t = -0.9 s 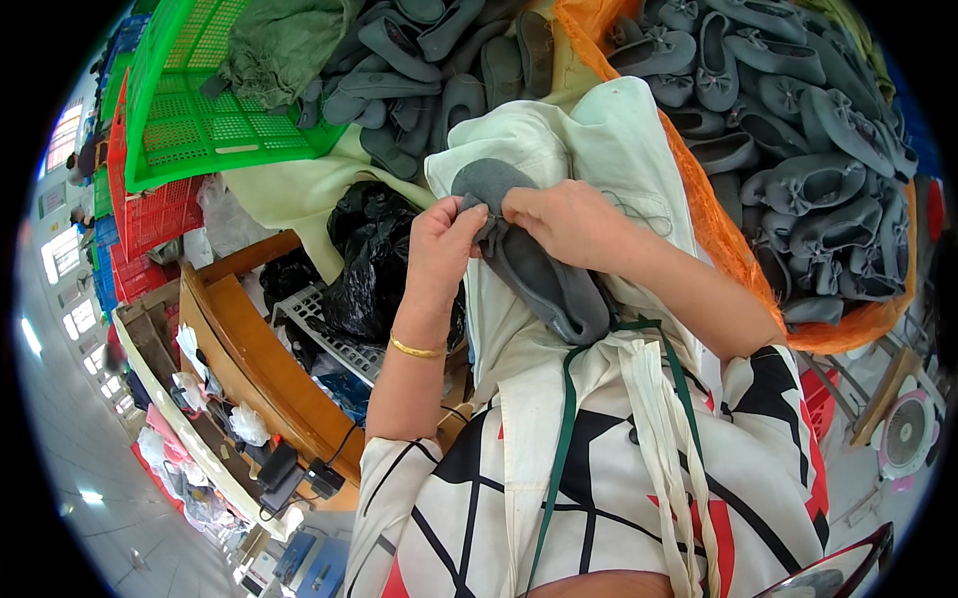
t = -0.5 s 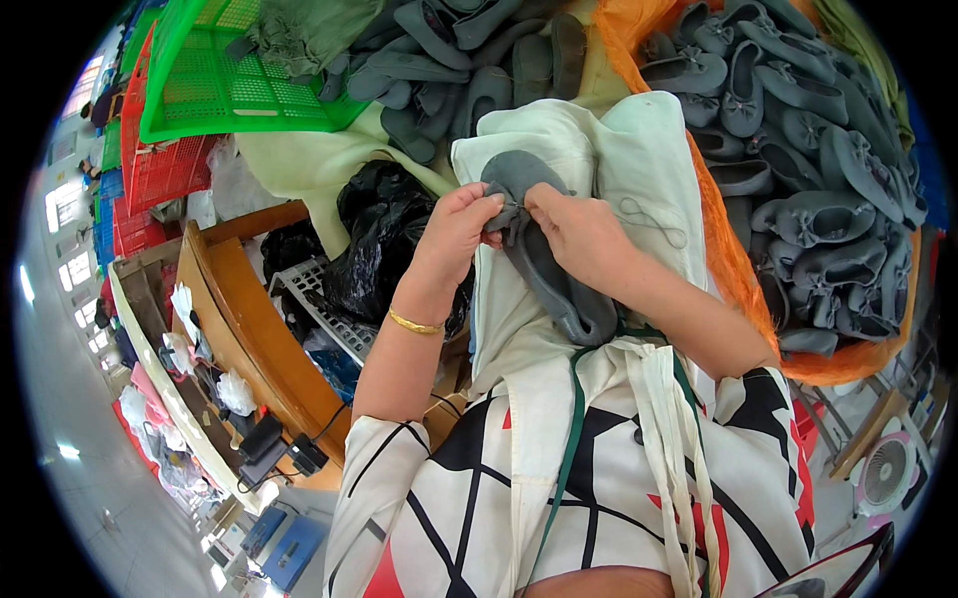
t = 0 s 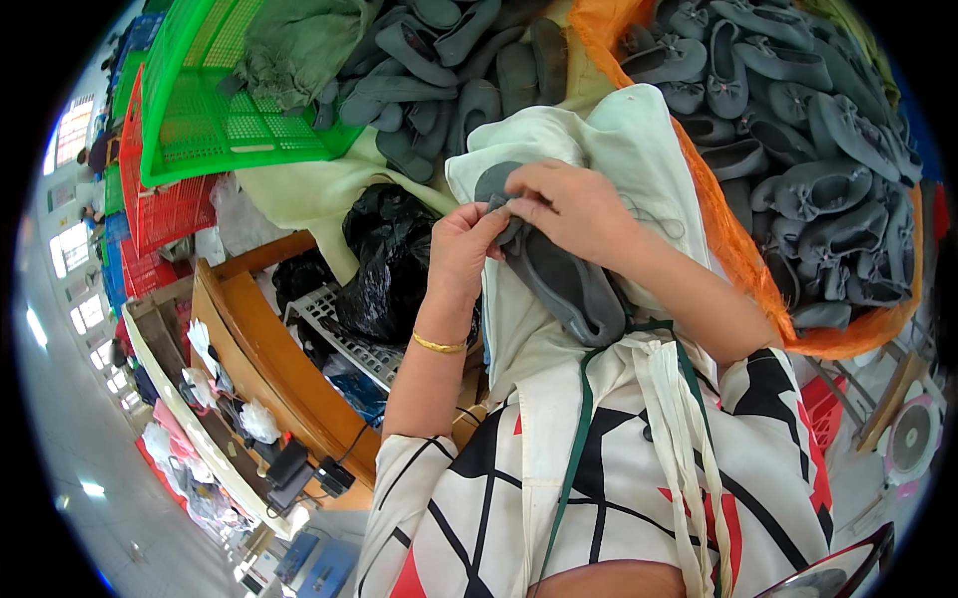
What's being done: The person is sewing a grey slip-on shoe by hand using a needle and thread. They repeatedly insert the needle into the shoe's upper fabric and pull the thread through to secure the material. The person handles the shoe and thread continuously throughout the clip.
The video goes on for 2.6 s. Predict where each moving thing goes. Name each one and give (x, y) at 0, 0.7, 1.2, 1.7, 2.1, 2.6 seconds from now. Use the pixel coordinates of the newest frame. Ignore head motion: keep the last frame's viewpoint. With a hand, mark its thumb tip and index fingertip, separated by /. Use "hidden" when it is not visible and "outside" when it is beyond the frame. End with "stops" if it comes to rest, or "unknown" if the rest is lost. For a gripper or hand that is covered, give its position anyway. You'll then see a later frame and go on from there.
grey slip-on shoe: (554, 260) (551, 252) (555, 253) (553, 263) (551, 267) (596, 307)
sewing needle with grey thread: (506, 202) (821, 117) (564, 195) (526, 152) (591, 266) (654, 285)
left hand: (505, 208)/(508, 217) (507, 207)/(509, 216) (525, 229)/(511, 201) (520, 228)/(504, 196) (543, 222)/(553, 196) (595, 267)/(596, 265)
right hand: (521, 200)/(528, 196) (835, 129)/(837, 136) (591, 194)/(580, 185) (534, 128)/(530, 167) (622, 208)/(611, 255) (660, 301)/(671, 292)

